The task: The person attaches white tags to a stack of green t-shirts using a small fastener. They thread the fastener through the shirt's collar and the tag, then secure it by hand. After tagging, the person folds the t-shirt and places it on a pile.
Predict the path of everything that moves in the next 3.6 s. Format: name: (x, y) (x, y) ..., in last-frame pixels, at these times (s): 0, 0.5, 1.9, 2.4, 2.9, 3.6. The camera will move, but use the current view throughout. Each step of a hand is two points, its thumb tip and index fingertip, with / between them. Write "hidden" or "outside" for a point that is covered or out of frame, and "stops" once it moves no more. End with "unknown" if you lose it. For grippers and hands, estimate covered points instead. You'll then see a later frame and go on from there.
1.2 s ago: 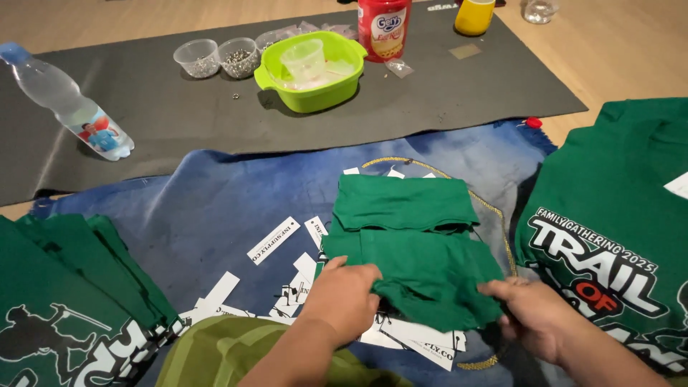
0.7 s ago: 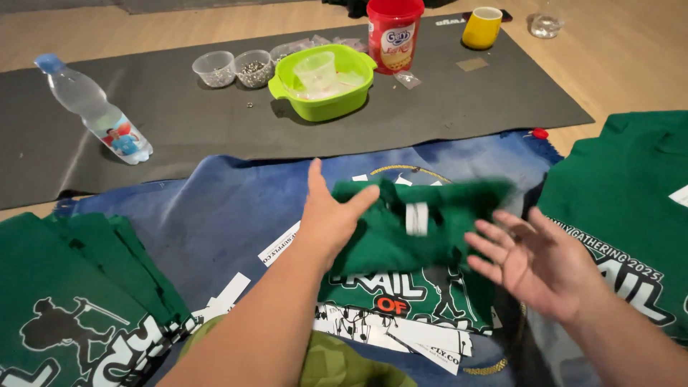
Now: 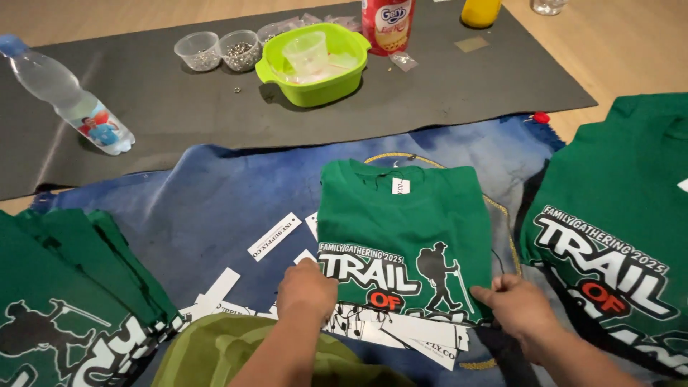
green printed t-shirt with white tag: (403, 243) (419, 229) (402, 286) (134, 310) outside outside
left hand: (324, 283)/(317, 279) (338, 285)/(326, 294) (354, 256)/(364, 257) (63, 346)/(67, 318) outside outside
right hand: (479, 293)/(492, 306) (510, 253)/(502, 252) (450, 258)/(442, 252) (190, 258)/(183, 220) outside/(43, 231) (97, 322)/(84, 310)

